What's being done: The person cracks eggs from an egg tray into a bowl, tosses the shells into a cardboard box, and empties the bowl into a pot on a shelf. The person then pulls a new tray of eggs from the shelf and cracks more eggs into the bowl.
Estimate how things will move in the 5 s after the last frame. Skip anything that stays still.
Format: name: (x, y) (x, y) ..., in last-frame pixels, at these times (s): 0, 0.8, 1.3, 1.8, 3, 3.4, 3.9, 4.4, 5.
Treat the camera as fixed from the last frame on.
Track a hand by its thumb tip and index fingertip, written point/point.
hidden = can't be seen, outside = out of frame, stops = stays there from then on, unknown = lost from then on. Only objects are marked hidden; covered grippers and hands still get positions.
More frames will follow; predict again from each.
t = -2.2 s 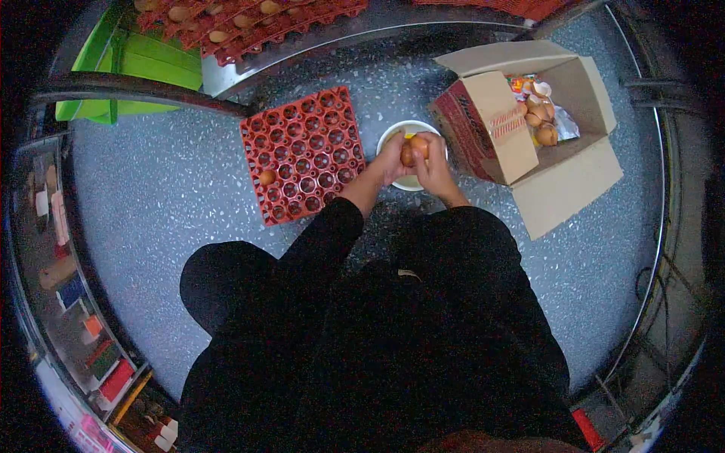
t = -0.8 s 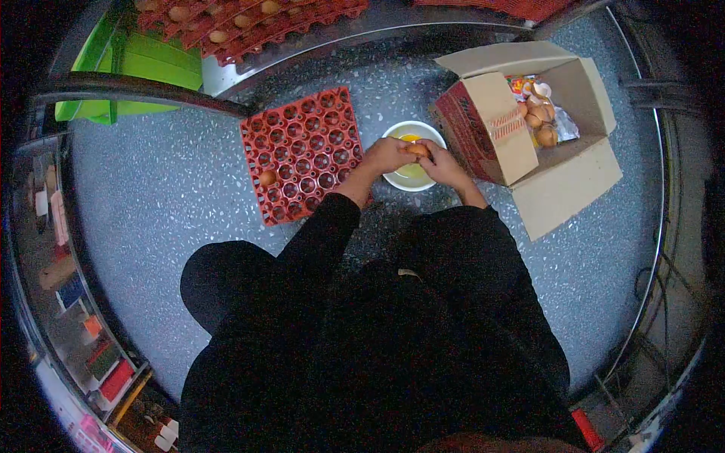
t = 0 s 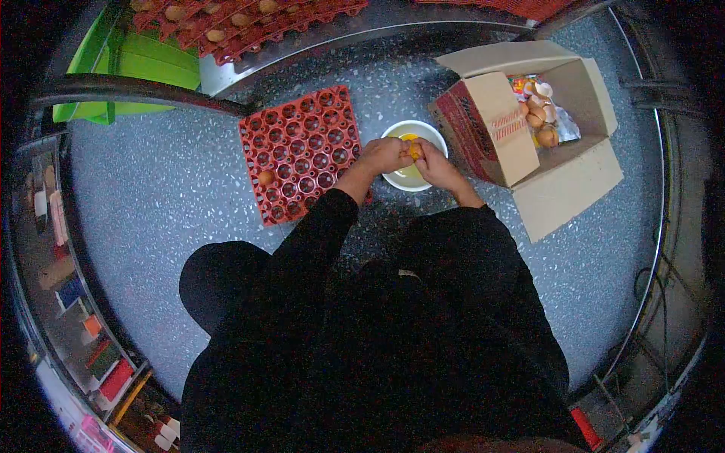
brown egg: (412, 149) (412, 148) (415, 146) (571, 117) hidden hidden hidden hidden hidden
brown egg: hidden hidden hidden hidden (547, 233) (559, 330) (434, 148) (432, 156) (437, 159)
brown egg: (265, 178) (265, 178) (265, 178) (265, 178) (265, 166) (263, 165) (354, 128) (420, 162) (413, 157)
left hand: (410, 161)/(404, 155) (399, 159)/(415, 145) (400, 152)/(411, 141) (554, 128)/(572, 88) (277, 159)/(269, 160) (270, 167)/(265, 169) (352, 124)/(356, 126) (415, 145)/(426, 148) (414, 148)/(423, 149)
right hand: (418, 157)/(414, 139) (431, 159)/(424, 139) (435, 161)/(433, 144) (562, 132)/(580, 107) (504, 269)/(502, 220) (527, 401)/(544, 360) (425, 156)/(426, 135) (433, 162)/(439, 142) (431, 154)/(429, 148)

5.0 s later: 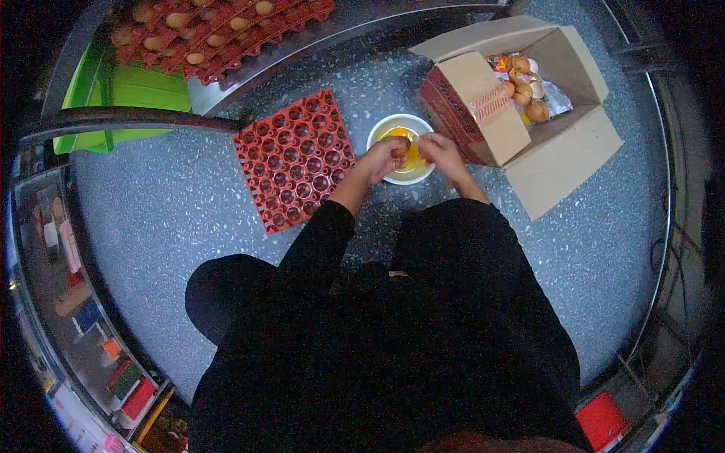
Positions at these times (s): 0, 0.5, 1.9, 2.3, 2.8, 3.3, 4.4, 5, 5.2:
brown egg: (426, 148) (426, 145) (429, 151) (464, 139) (534, 119) (664, 205) (356, 22) (361, 17) (376, 69)
brown egg: (399, 148) (404, 145) (405, 143) (410, 146) (526, 91) hidden hidden hidden hidden
left hand: (402, 140)/(411, 140) (408, 148)/(407, 145) (396, 151)/(406, 128) (398, 150)/(411, 123) (500, 105)/(517, 62) (628, 197)/(651, 168) (378, 143)/(374, 132) (371, 136)/(367, 124) (368, 120)/(362, 99)
right hand: (419, 144)/(416, 139) (412, 151)/(407, 142) (419, 157)/(417, 141) (415, 156)/(419, 145) (514, 109)/(530, 96) (631, 202)/(637, 188) (345, 28)/(360, 9) (351, 22)/(360, 6) (373, 56)/(380, 51)

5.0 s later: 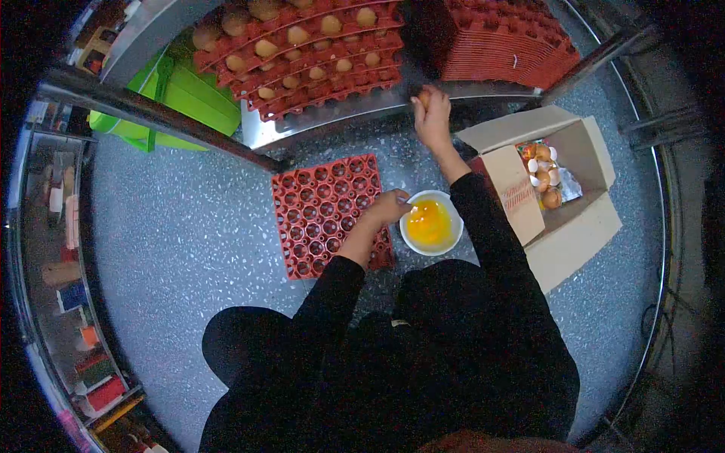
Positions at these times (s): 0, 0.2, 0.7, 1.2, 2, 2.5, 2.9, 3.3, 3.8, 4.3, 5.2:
brown egg: (425, 99) (429, 151) (441, 215) (437, 217) (433, 215) (431, 217) (431, 215) (432, 216) (434, 220) (433, 221) (445, 220)
left hand: (409, 208)/(406, 196) (409, 193)/(406, 172) (437, 217)/(442, 205) (439, 225)/(441, 216) (439, 225)/(436, 214) (437, 226)/(434, 211) (438, 224)/(434, 211) (437, 226)/(434, 215) (437, 227)/(436, 217) (433, 228)/(432, 218) (428, 221)/(446, 210)
right hand: (415, 101)/(427, 87) (431, 140)/(435, 134) (450, 206)/(441, 206) (441, 218)/(435, 213) (436, 220)/(432, 213) (436, 220)/(432, 216) (437, 218)/(435, 215) (436, 217)/(432, 216) (432, 222)/(433, 221) (429, 221)/(432, 223) (450, 232)/(447, 212)

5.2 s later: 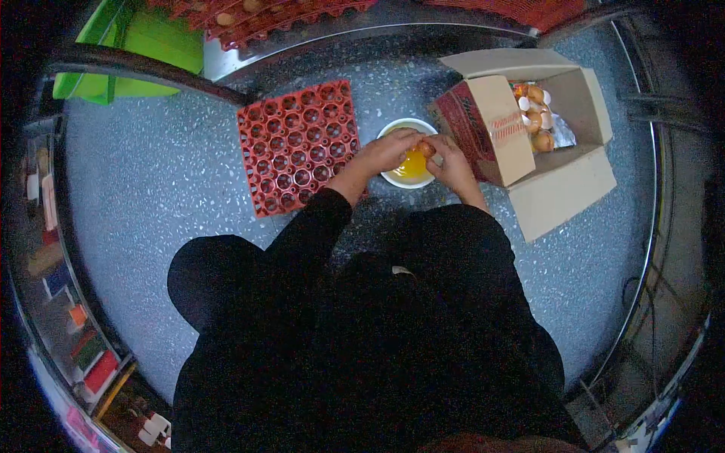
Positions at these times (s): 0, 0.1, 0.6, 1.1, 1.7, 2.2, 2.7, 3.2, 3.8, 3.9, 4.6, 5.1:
empty red egg tray: (299, 147) (299, 147) (299, 147) (299, 147) (299, 147) (299, 147) (299, 147) (294, 150) (297, 131) (327, 112) outside outside
brown egg: (424, 148) (425, 148) (496, 129) hidden hidden hidden hidden hidden hidden hidden hidden hidden
left hand: (405, 150)/(426, 138) (407, 149)/(426, 138) (484, 135)/(513, 109) (527, 123)/(526, 84) (491, 115)/(489, 86) (474, 105)/(484, 92) (434, 110)/(437, 90) (246, 168)/(240, 167) (237, 168)/(238, 162) (242, 160)/(246, 148) outside outside
right hand: (429, 162)/(426, 140) (430, 162)/(428, 141) (495, 146)/(512, 120) (537, 146)/(544, 136) (528, 143)/(529, 147) (520, 154)/(529, 147) (526, 134)/(546, 110) (329, 154)/(334, 134) (351, 123)/(361, 88) (407, 99)/(416, 61) unknown

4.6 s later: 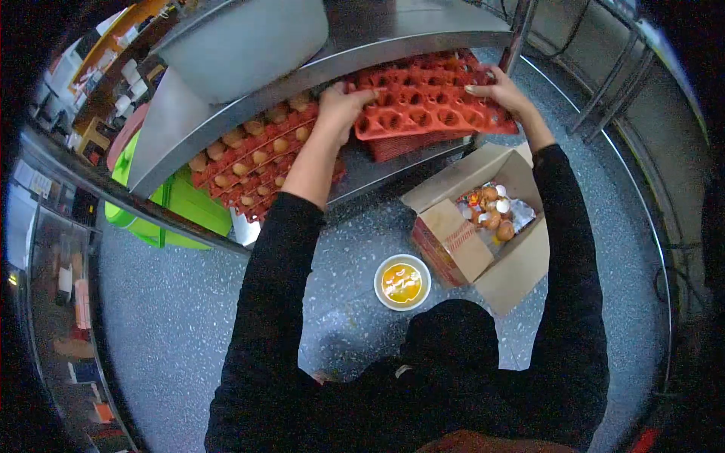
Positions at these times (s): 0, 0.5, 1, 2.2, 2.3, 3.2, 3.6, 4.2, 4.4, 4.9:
empty red egg tray: (428, 100) (419, 82) (413, 88) (425, 85) stops
left hand: (377, 95)/(364, 87) (376, 75)/(364, 73) (376, 90)/(362, 91) (185, 138)/(196, 137) (185, 135)/(196, 135) stops
right hand: (470, 87)/(476, 67) (446, 61)/(449, 56) (440, 70)/(445, 58) (300, 68)/(307, 73) (299, 68)/(305, 73) (303, 68)/(305, 74) (304, 67)/(305, 74) (304, 67)/(303, 74) (305, 65)/(303, 72) (310, 62)/(306, 69)

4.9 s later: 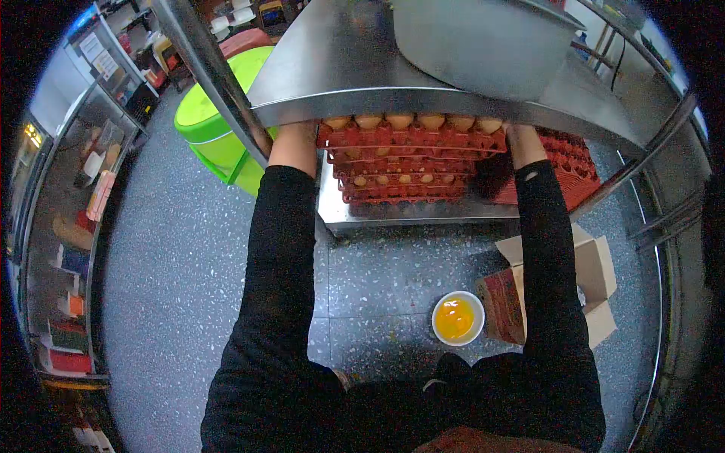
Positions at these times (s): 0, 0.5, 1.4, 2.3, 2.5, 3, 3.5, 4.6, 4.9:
red tray full of eggs: (412, 130) (429, 145) (456, 224) (365, 310) (356, 310) (355, 302) (363, 292) stops
brown egg with broken white patch: hidden hidden (379, 137) (301, 263) (298, 272) (311, 271) (320, 262) (373, 274) (548, 271)
left hand: (336, 76)/(347, 81) (355, 95)/(367, 101) (381, 203)/(386, 192) (307, 316)/(307, 299) (306, 319)/(304, 304) (316, 306)/(315, 296) (317, 293)/(323, 284) (361, 280)/(363, 269) (414, 303)/(426, 285)
right hand: (491, 82)/(481, 86) (511, 106)/(497, 104) (556, 210)/(535, 206) (441, 306)/(431, 292) (418, 301)/(410, 293) (400, 287)/(393, 286) (406, 275)/(399, 275) (381, 293)/(381, 267) (537, 276)/(554, 251)

